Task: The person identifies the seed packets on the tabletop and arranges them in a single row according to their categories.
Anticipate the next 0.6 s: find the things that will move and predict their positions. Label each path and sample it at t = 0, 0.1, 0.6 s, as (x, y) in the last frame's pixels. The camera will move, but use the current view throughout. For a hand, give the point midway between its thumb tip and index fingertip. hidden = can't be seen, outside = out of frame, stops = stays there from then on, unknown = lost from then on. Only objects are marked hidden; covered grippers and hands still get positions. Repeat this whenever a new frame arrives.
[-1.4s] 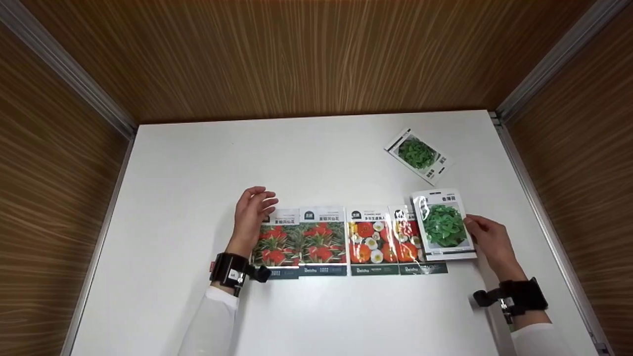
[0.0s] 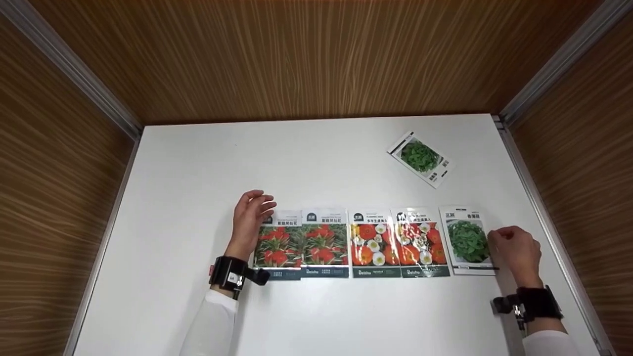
right hand: (498, 230) (498, 221) (452, 165)

